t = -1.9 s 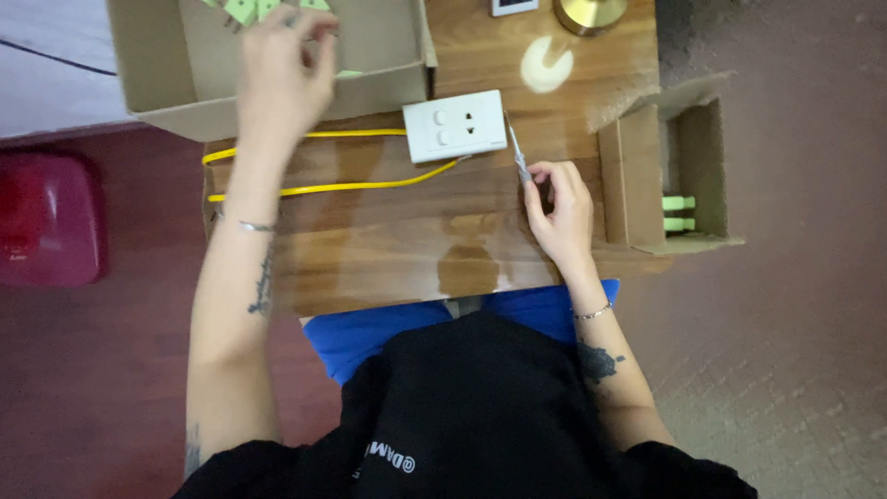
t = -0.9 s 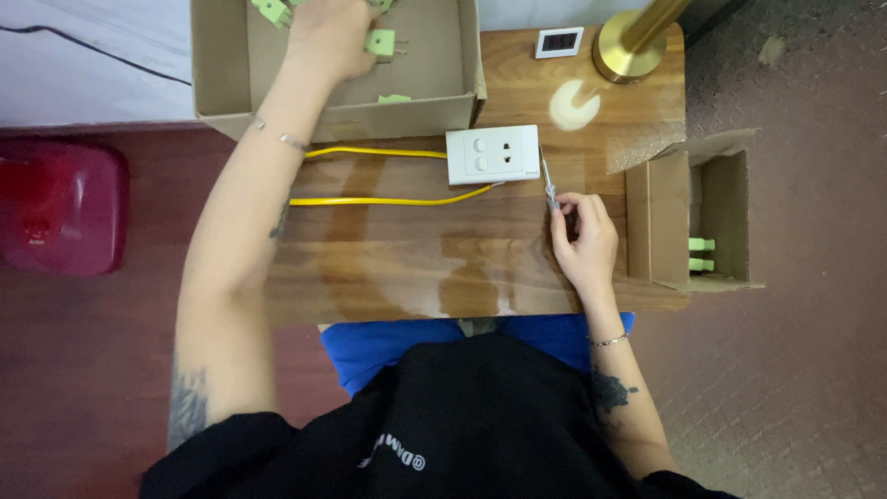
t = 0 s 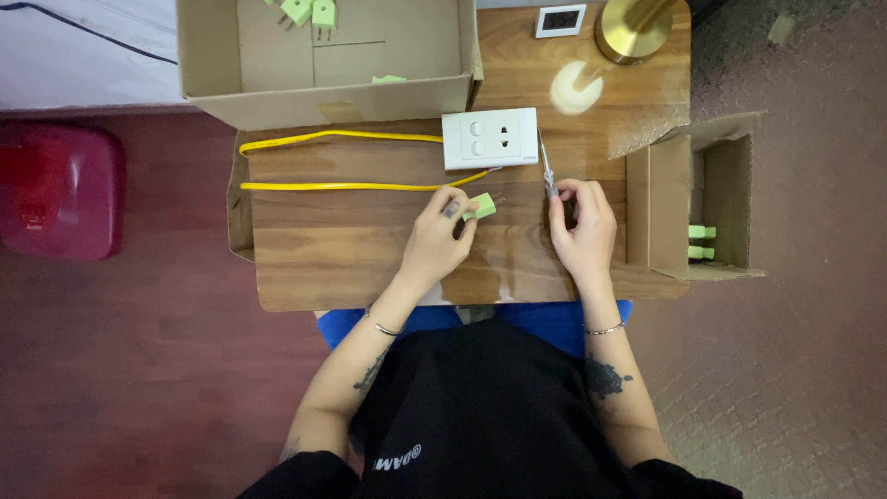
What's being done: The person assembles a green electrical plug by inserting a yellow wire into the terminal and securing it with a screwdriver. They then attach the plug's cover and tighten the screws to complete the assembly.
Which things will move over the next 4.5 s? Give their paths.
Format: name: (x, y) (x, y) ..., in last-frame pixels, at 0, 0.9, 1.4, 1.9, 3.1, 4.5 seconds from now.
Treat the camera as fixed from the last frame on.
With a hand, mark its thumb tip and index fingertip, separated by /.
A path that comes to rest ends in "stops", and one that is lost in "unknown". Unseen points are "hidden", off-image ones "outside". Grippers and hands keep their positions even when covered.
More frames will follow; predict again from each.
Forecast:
clear-handled screwdriver: (549, 177) (554, 182) (569, 198) (516, 189) (512, 203) (506, 203)
left hand: (474, 219)/(476, 211) (490, 220)/(487, 196) stops
right hand: (554, 198)/(557, 188) (552, 203)/(571, 209) (556, 196)/(571, 185) (502, 187)/(519, 168) (499, 203)/(496, 204) (487, 214)/(495, 198)

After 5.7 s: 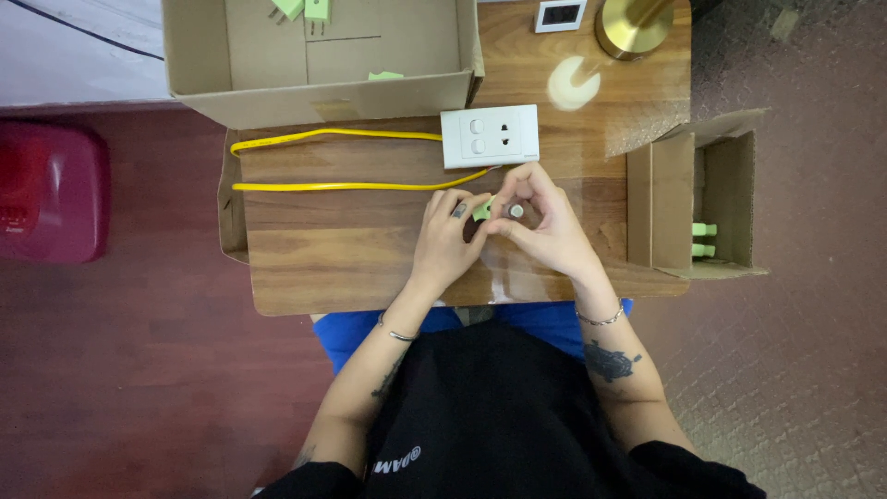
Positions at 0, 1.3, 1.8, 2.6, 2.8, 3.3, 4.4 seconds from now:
clear-handled screwdriver: (513, 211) (503, 204) (498, 216) (503, 197) (506, 195) (512, 193) (568, 165)
right hand: (482, 227)/(497, 189) (503, 206)/(485, 199) (472, 230)/(487, 206) (489, 207)/(490, 189) (493, 204)/(493, 187) (501, 200)/(496, 183) (568, 188)/(577, 186)

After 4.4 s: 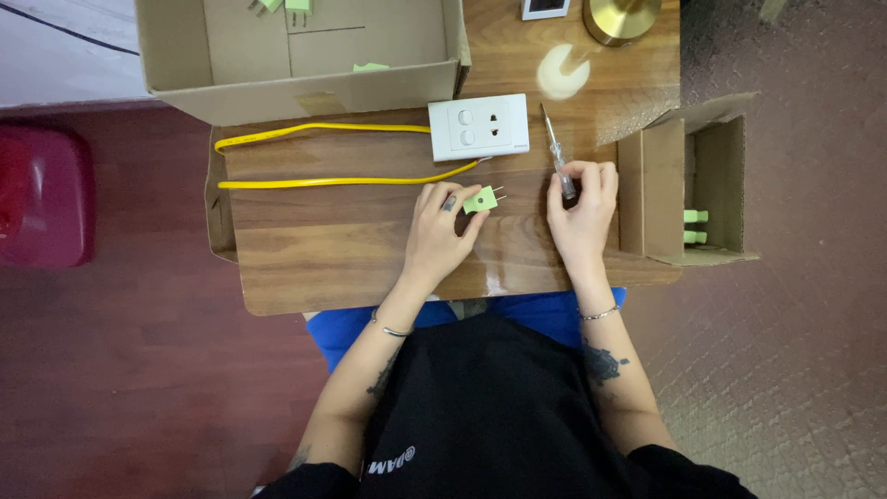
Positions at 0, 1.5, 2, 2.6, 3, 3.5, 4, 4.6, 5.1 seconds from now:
green plug body: (480, 201) (482, 214) stops
green plug cover: hidden hidden (481, 217) (488, 211) (493, 183) (491, 190) (496, 188) (510, 182) (511, 182)
left hand: (487, 213)/(478, 191) (477, 231)/(475, 207) stops
right hand: (557, 179)/(566, 176) (518, 195)/(515, 188) (490, 231)/(489, 205) (494, 226)/(491, 199) (511, 193)/(498, 177) (507, 195)/(492, 187) (507, 194)/(499, 183) (518, 199)/(514, 193) (504, 213)/(503, 211)

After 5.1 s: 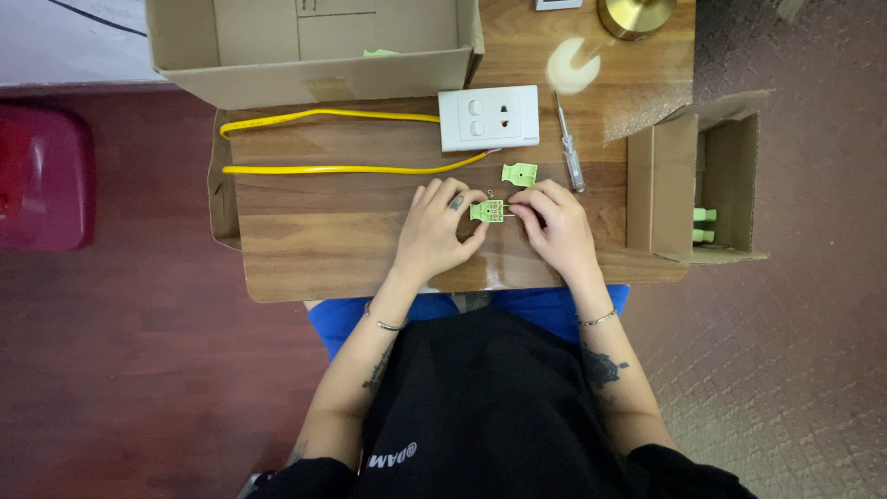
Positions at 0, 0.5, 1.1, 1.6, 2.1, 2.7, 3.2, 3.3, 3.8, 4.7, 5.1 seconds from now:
yellow wire: (342, 169) (342, 169) (342, 169) (342, 169) (342, 169) (342, 169) (342, 169) (342, 169) (342, 169) (343, 182) (343, 194)
metal plug prong: (503, 205) (503, 205) (511, 192) stops
metal plug prong: (504, 215) (504, 215) (504, 215) (504, 215) (502, 213) (508, 201) (509, 196) (510, 196) hidden hidden hidden
left hand: (483, 230)/(482, 203) (483, 229)/(483, 202) (483, 229)/(482, 202) (483, 229)/(484, 202) (484, 229)/(484, 202) (484, 229)/(483, 202) (484, 227)/(482, 203) (484, 229)/(483, 204) (483, 231)/(485, 199) (469, 184)/(467, 182) (461, 208)/(465, 203)
right hand: (512, 205)/(511, 203) (513, 206)/(511, 206) (525, 196)/(523, 197) (513, 212)/(512, 205) (508, 219)/(511, 215) (518, 204)/(516, 204) (521, 199)/(519, 199) (521, 200)/(519, 199) (500, 222)/(502, 202) stops

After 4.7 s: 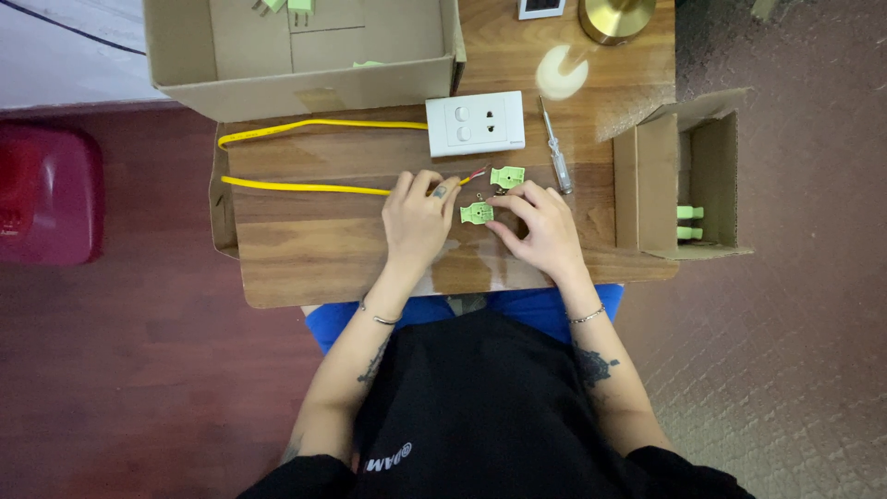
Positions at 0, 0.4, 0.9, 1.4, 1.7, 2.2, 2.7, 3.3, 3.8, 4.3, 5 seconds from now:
left hand: (458, 187)/(456, 186) (451, 211)/(453, 206) (448, 217)/(451, 214) stops
right hand: (489, 223)/(490, 204) (489, 221)/(489, 201) (488, 219)/(490, 200) (489, 221)/(491, 201) (490, 223)/(493, 202) (497, 215)/(500, 202) (513, 202)/(511, 200) (501, 212)/(498, 209) (500, 210)/(495, 215) (500, 212)/(493, 215) (509, 201)/(500, 197)

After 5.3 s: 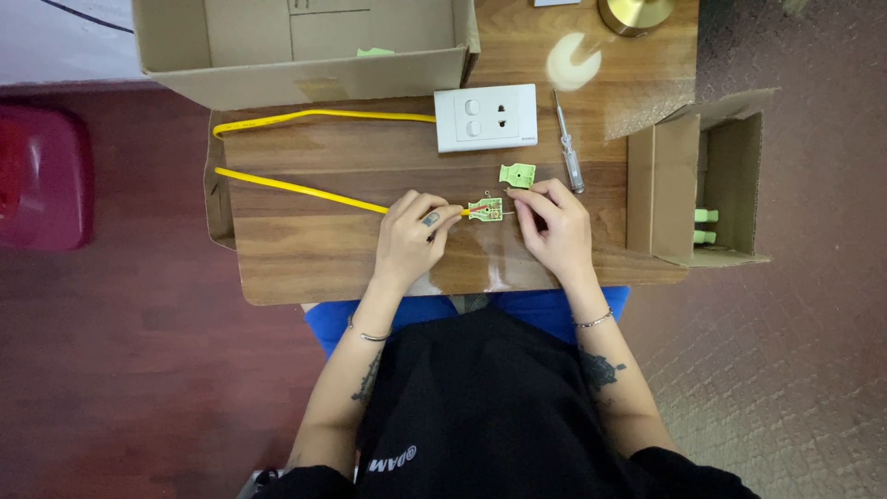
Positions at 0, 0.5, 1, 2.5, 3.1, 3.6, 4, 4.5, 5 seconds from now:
right hand: (518, 200)/(509, 197) (520, 199)/(519, 196) (521, 201)/(521, 199) (523, 204)/(510, 210) (500, 214)/(500, 208) (517, 198)/(512, 192) (522, 193)/(518, 174) (525, 189)/(523, 169) (513, 194)/(524, 164)

